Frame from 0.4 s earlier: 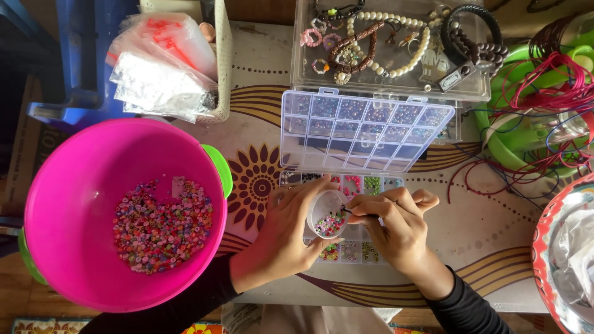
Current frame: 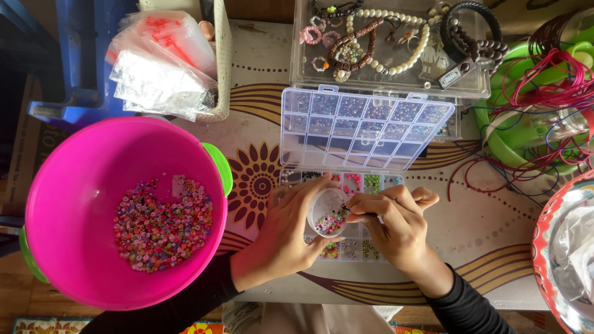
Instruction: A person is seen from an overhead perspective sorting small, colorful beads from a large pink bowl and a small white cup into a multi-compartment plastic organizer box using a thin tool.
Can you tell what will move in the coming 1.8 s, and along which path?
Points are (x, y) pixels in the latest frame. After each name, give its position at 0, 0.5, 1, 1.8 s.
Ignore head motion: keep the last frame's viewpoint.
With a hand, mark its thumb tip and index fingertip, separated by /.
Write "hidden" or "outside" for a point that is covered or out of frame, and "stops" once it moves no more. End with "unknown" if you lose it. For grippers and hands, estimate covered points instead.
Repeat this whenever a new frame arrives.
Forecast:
thin black tweezers: (361, 212) (375, 214) (367, 214) (367, 214)
right hand: (347, 209)/(352, 209) (358, 212)/(369, 210) (351, 212)/(359, 210) (353, 210)/(362, 211)

